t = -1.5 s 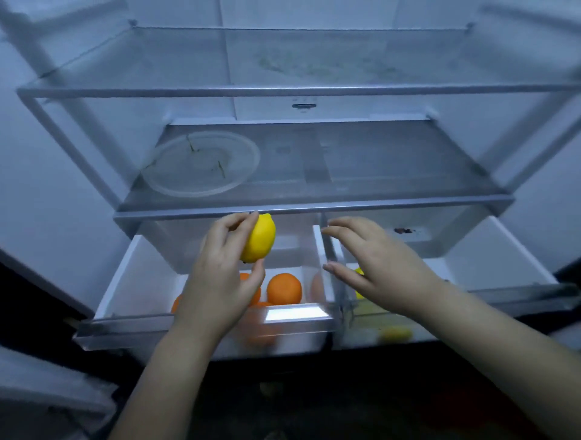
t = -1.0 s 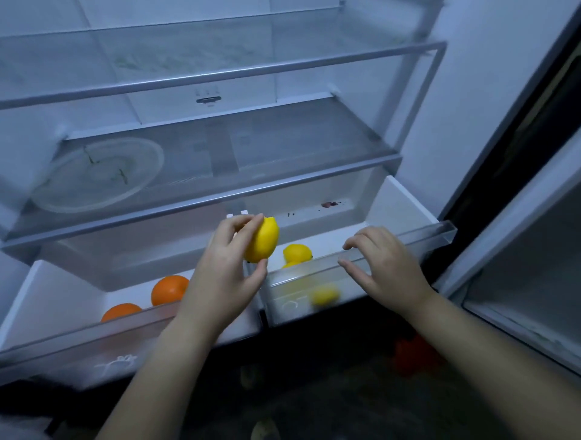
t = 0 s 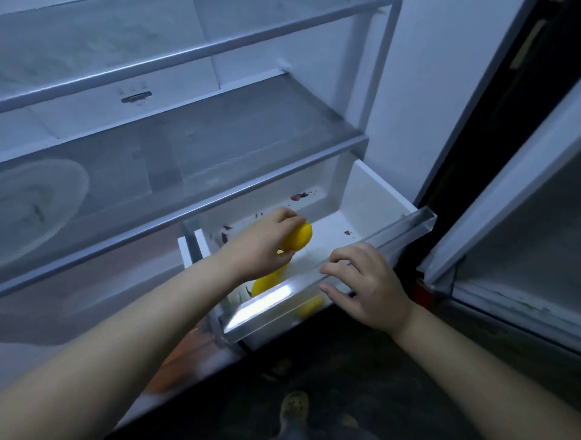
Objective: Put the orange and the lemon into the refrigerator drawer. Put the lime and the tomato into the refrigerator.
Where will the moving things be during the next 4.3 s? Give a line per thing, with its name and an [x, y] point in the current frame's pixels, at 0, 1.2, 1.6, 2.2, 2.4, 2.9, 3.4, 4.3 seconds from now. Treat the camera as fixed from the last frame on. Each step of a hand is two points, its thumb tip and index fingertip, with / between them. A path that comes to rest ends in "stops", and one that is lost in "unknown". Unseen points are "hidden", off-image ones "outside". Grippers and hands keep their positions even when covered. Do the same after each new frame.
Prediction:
yellow lemon: [295, 235] [302, 270] [286, 273] [286, 273] [286, 273] hidden hidden hidden
left hand: [293, 248]/[305, 215] [314, 259]/[323, 234] [298, 251]/[288, 222] outside/[190, 418] outside unknown
right hand: [321, 279]/[322, 266] [319, 280]/[323, 264] [327, 290]/[324, 266] [303, 333]/[290, 305] outside/[181, 438] unknown

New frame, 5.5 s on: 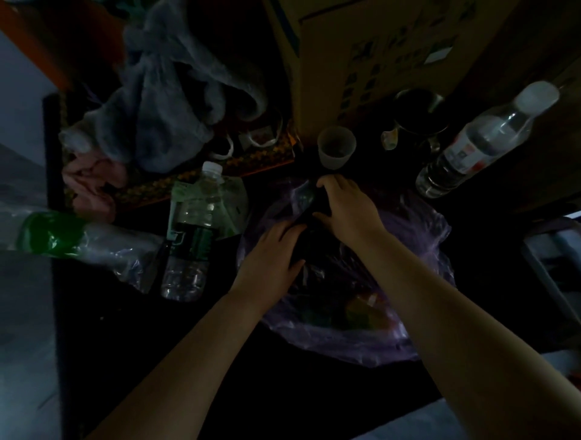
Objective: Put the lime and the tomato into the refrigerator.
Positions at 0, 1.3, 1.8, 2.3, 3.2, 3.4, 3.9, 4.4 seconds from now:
dark green lime: [303, 241] outside hidden hidden hidden hidden hidden hidden
dark green lime: [318, 200] outside hidden hidden hidden hidden hidden hidden
left hand: [304, 257]/[304, 220] outside/[259, 409] unknown
right hand: [315, 213]/[320, 184] outside unknown

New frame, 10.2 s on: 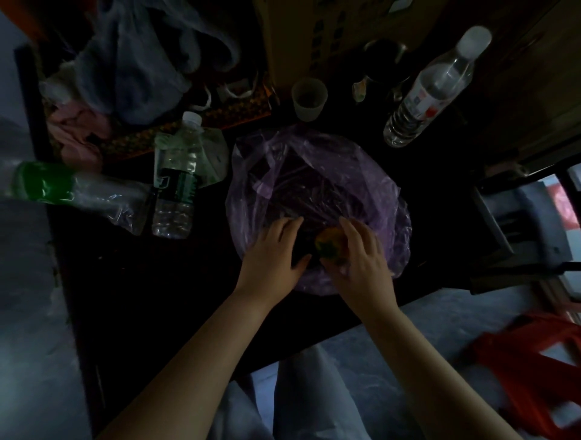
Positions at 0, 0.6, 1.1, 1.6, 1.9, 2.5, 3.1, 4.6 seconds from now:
dark green lime: [302, 245] [303, 246] [256, 254] outside hidden hidden hidden hidden
red-green tomato: [331, 244] [331, 242] [343, 300] outside hidden hidden hidden hidden
left hand: [307, 256]/[298, 218] [306, 260]/[298, 221] [267, 285]/[264, 213] outside unknown
right hand: [323, 259]/[344, 216] [323, 256]/[340, 212] [314, 309]/[366, 271] outside unknown

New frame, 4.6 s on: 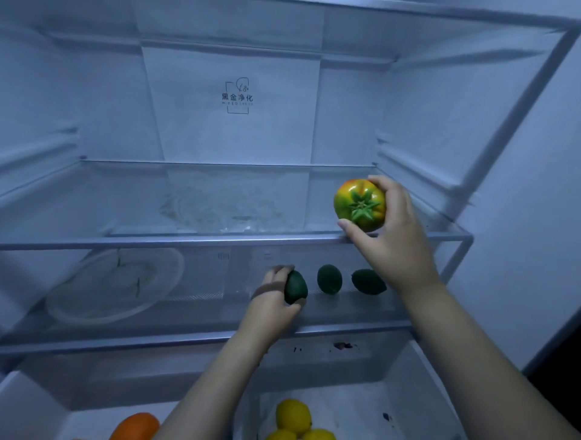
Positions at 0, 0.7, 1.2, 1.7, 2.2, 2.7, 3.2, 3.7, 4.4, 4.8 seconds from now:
red-green tomato: [360, 205] [352, 193] [363, 197] stops
clear fridge drawer with oranges: [118, 404] [118, 404] [118, 404] [118, 404] [118, 404] [118, 404] [118, 404] [106, 433] [123, 393] [125, 385]
clear fridge drawer with lemons: [350, 395] [350, 395] [350, 395] [350, 395] [350, 395] [350, 395] [350, 395] [355, 416] [338, 378] [334, 369]
left hand: [303, 296]/[295, 263] [301, 300]/[281, 265] [300, 314]/[273, 274] [250, 430]/[223, 369] outside outside outside outside/[202, 426] [200, 402]/[210, 358] [209, 386]/[206, 346]
right hand: [340, 221]/[367, 181] [338, 207]/[363, 171] [364, 232]/[388, 192] [291, 390]/[296, 345] outside outside outside outside/[265, 429] [270, 381]/[265, 361] [270, 376]/[269, 346]

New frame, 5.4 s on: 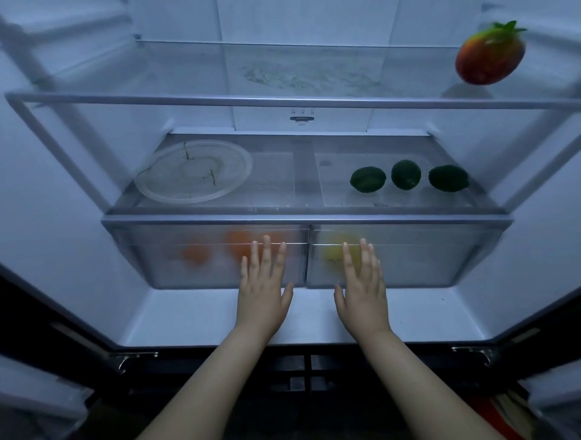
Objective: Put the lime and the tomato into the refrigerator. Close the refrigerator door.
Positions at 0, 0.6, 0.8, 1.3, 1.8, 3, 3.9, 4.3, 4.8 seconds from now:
clear fridge drawer with oranges: [213, 256] [233, 255] stops
clear fridge drawer with lemons: [401, 256] [339, 233] stops
fridge door with cola bottle on its rack: [36, 399] [36, 399] [36, 399] [36, 399] [36, 399] outside outside outside outside
left hand: [289, 283]/[279, 244] [288, 279]/[278, 240] [286, 283]/[272, 243] [172, 394]/[131, 349] outside outside outside outside outside
right hand: [341, 287]/[350, 245] [346, 287]/[350, 244] [341, 291]/[339, 247] [245, 347]/[236, 300] outside outside outside outside outside

